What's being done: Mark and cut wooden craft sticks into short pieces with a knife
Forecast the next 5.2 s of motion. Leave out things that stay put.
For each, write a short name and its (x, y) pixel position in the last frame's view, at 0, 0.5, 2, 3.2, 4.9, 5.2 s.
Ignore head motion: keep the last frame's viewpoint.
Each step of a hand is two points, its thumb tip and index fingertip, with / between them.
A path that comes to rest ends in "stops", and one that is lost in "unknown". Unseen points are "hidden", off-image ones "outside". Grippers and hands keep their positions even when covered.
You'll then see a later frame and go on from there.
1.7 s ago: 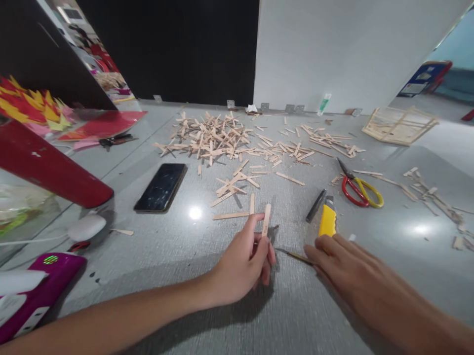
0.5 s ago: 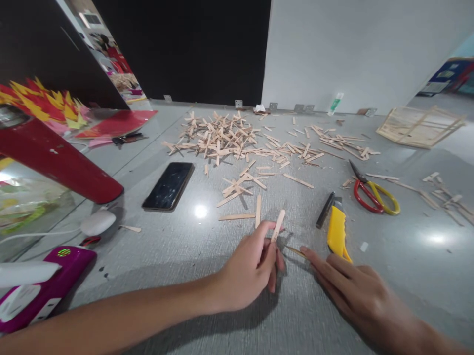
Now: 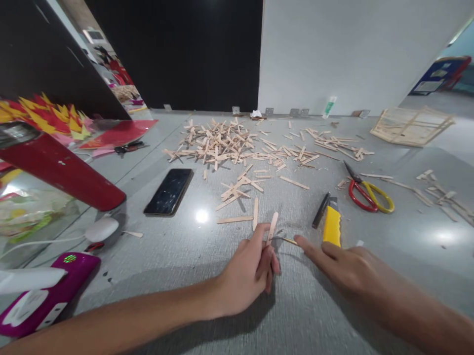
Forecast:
wooden craft stick: (273, 228) (265, 224) (264, 222) (283, 227) (284, 211) (275, 210)
slim gold craft knife: (295, 244) (301, 254) (278, 241) (336, 261) stops
left hand: (277, 248)/(278, 245) (276, 241)/(276, 238) (273, 240)/(275, 234) (286, 235)/(277, 245) (280, 231)/(279, 254) (276, 225)/(272, 244)
right hand: (345, 268)/(300, 246) (319, 263)/(295, 249) (306, 245)/(291, 247) (371, 193)/(369, 198) unknown

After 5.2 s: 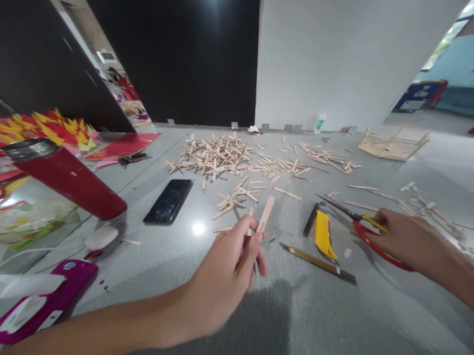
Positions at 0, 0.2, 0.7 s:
black pen: (310, 220) (310, 220) (288, 216)

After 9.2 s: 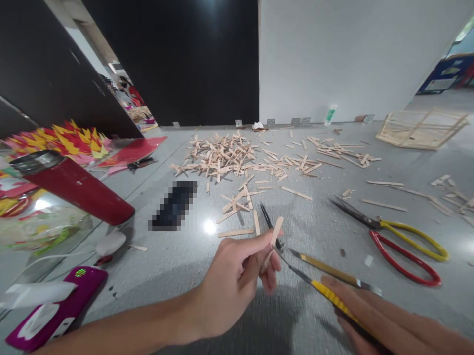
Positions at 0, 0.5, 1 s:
left hand: (272, 245)/(292, 245) (283, 235)/(291, 241) (288, 246)/(288, 249)

